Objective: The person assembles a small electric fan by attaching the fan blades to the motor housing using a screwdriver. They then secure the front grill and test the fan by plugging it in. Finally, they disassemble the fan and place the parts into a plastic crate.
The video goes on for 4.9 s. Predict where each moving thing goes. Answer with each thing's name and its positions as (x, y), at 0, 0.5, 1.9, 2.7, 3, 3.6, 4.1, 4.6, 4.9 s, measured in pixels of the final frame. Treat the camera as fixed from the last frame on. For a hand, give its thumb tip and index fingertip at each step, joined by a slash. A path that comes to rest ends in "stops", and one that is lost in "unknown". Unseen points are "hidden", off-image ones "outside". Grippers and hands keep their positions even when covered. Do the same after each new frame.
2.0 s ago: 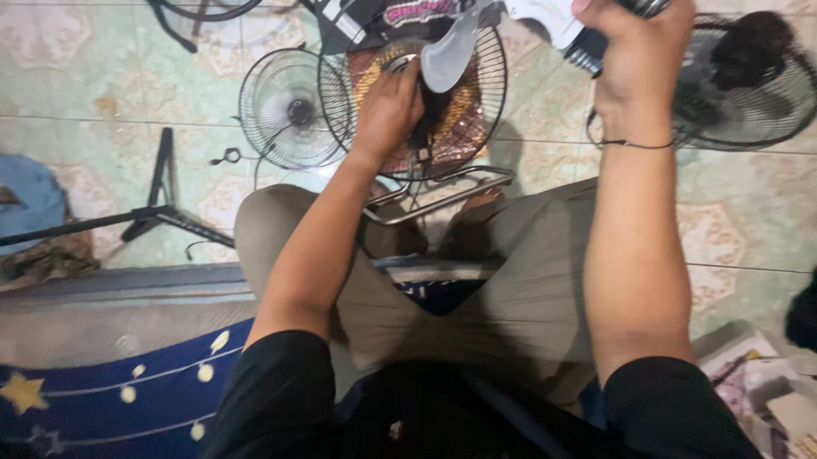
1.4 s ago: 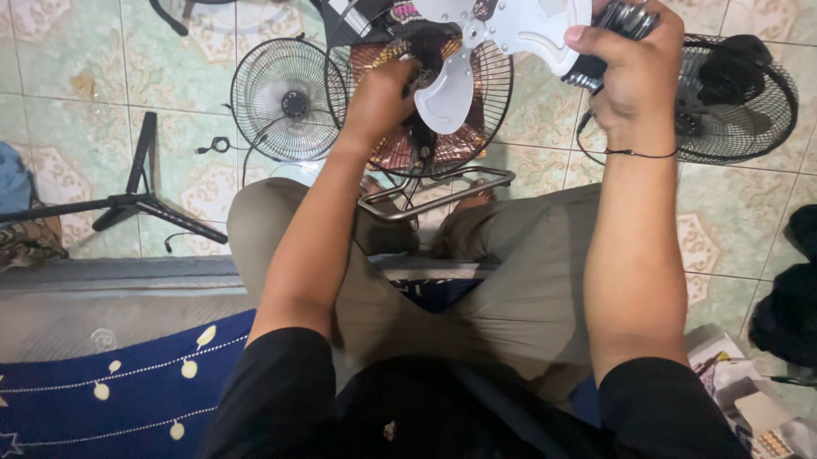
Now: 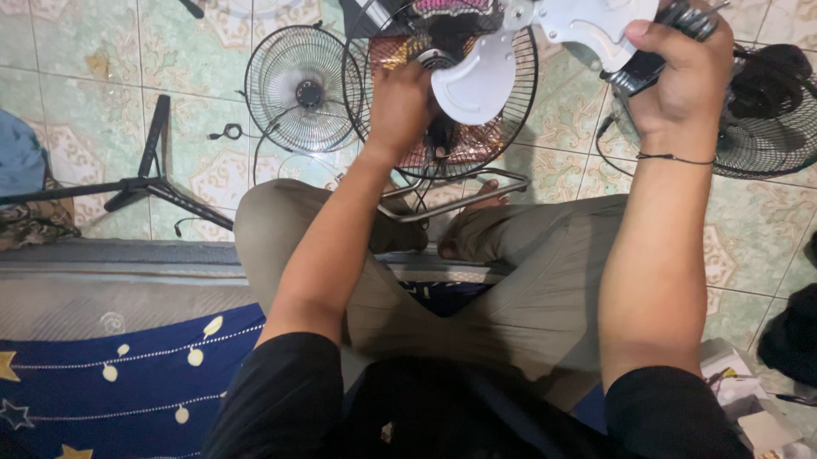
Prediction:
white three-blade fan propeller: (521, 15) (452, 71) (451, 85) (452, 88) (452, 87) (450, 85) stops
folding screwdriver multi-tool: (661, 46) (565, 77) (529, 82) (526, 91) (528, 90) (497, 109) (471, 113) stops
left hand: (437, 98)/(431, 82) (433, 66)/(437, 96) (444, 86)/(437, 88) (444, 88)/(435, 87) (444, 87)/(431, 89) (447, 87)/(435, 91) (448, 85)/(435, 88) stops
right hand: (638, 33)/(657, 12) (539, 78)/(547, 58) (514, 93)/(531, 82) (511, 102)/(533, 100) (512, 99)/(533, 95) (493, 128)/(511, 102) (484, 107)/(484, 121) (482, 104)/(484, 111) (481, 103)/(488, 103)

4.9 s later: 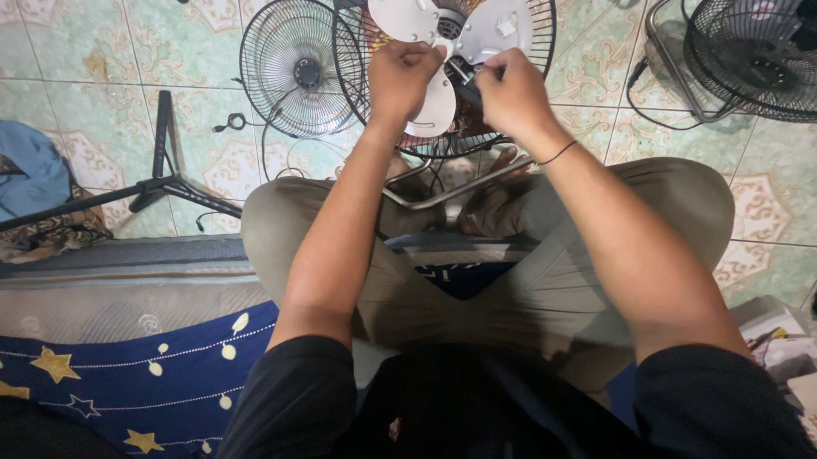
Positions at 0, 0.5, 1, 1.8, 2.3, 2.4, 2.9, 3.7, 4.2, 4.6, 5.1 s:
white three-blade fan propeller: (443, 48) (438, 48) (440, 51) (436, 53) (427, 48) (427, 48) (426, 45) (424, 48) (432, 58) (427, 70) (424, 83)
left hand: (442, 49)/(432, 56) (439, 50)/(431, 67) (437, 51)/(433, 66) (433, 54)/(430, 72) (424, 46)/(421, 61) (424, 48)/(420, 60) (423, 44)/(415, 52) (423, 45)/(416, 56) (432, 53)/(425, 62) stops
right hand: (480, 70)/(489, 69) (451, 124)/(485, 75) (466, 108)/(485, 78) (465, 105)/(477, 70) (456, 100)/(483, 66) (456, 100)/(483, 68) (473, 75)/(495, 60) (467, 81)/(482, 91) (460, 116)/(484, 80) (470, 122)/(494, 104) (473, 121)/(496, 100)

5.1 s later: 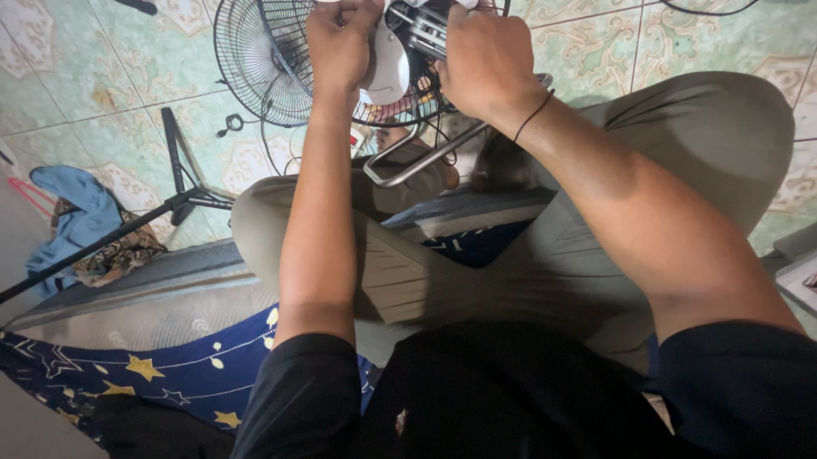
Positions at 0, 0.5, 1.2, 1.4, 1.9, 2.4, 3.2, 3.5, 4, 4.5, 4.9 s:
white three-blade fan propeller: (383, 38) (385, 47) (387, 52) (387, 52) (386, 54) (387, 55) (388, 56) stops
right hand: (444, 65)/(463, 32) (441, 66)/(463, 35) (438, 13)/(447, 3) (439, 21)/(441, 25) (424, 56)/(443, 35) (430, 43)/(453, 18) (435, 25)/(443, 19) (432, 65)/(451, 9) (421, 29)/(442, 3) (452, 15)/(451, 19) (420, 48)/(440, 34)

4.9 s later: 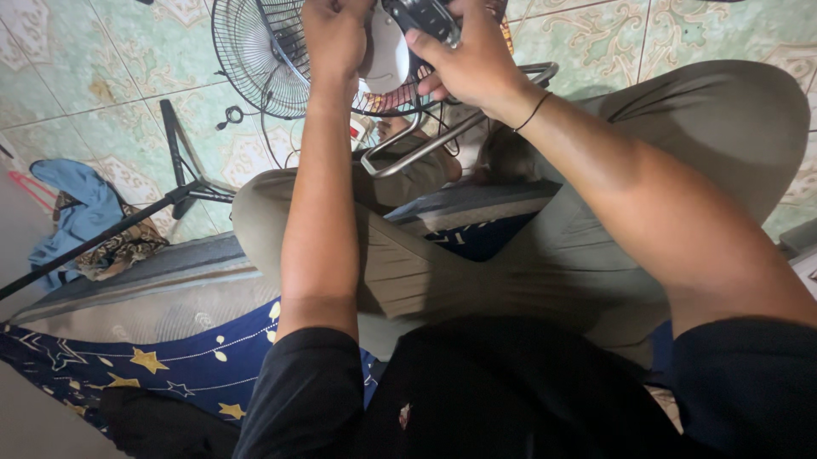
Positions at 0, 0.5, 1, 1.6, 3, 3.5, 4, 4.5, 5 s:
white three-blade fan propeller: (384, 48) (387, 48) (383, 48) (377, 48) (380, 50) (388, 55) outside stops
folding screwdriver multi-tool: (425, 19) (426, 23) (417, 35) (414, 31) (422, 26) (436, 17) outside outside (386, 1)
left hand: outside/(368, 8) outside/(368, 11) outside/(365, 16) outside/(357, 16) outside (370, 1)/(371, 12) (359, 2)/(349, 4) (273, 11)/(268, 18) (242, 115)/(238, 112)
right hand: (413, 35)/(434, 19) (436, 12)/(437, 60) (427, 20)/(427, 75) (403, 48)/(427, 52) (432, 3)/(430, 30) (441, 24)/(449, 35) outside outside (401, 21)/outside

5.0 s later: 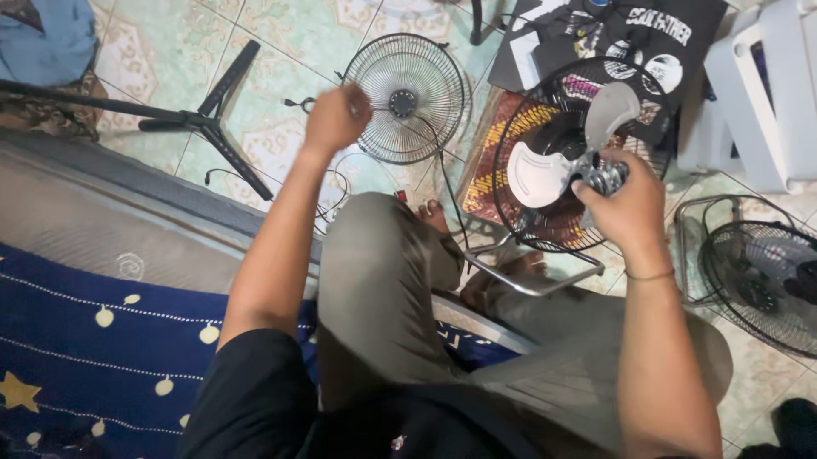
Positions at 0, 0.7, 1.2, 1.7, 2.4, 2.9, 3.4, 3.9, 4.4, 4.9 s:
folding screwdriver multi-tool: (605, 179) (676, 164) (724, 202) (617, 226) (591, 247) (642, 265) stops
round wire front grill: (402, 101) (398, 102) (343, 79) (427, 101) (542, 132) (637, 146) (677, 144) (632, 119) (609, 131) (598, 132)
black fan body with rear cage and chrome stand: (577, 166) (577, 166) (577, 166) (577, 166) (577, 166) (577, 166) (577, 166) (577, 166) (590, 181) (581, 165)
left hand: (371, 112)/(368, 105) (369, 140)/(376, 133) (244, 52)/(259, 52) unknown
right hand: (579, 185)/(604, 157) (643, 169)/(669, 155) (698, 183)/(689, 176) (603, 239)/(610, 229) (590, 225)/(603, 227) outside (812, 163)/(760, 172) (728, 160)/(694, 161) (690, 164)/(657, 176) (668, 173)/(647, 186)

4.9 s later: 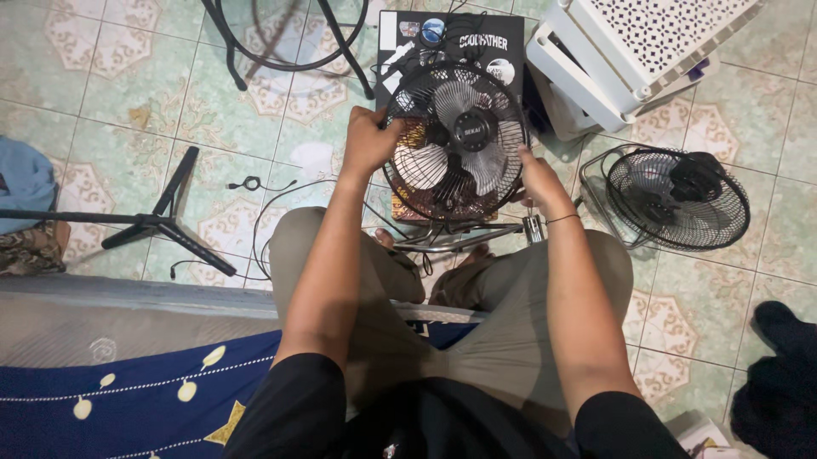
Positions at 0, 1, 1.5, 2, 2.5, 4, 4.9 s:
round wire front grill: (465, 131) (464, 141) (470, 140) (465, 134) (461, 137) (454, 145) (447, 147)
left hand: (400, 121)/(382, 110) (397, 123)/(382, 112) (406, 131)/(390, 113) (411, 122)/(380, 101) (451, 139)/(379, 86) (441, 146)/(373, 103) (416, 129)/(371, 106)
right hand: (523, 147)/(521, 164) (525, 155)/(518, 168) (527, 152)/(521, 167) (501, 144)/(513, 148) (497, 144)/(516, 143) (466, 230)/(492, 154) (468, 182)/(511, 140)

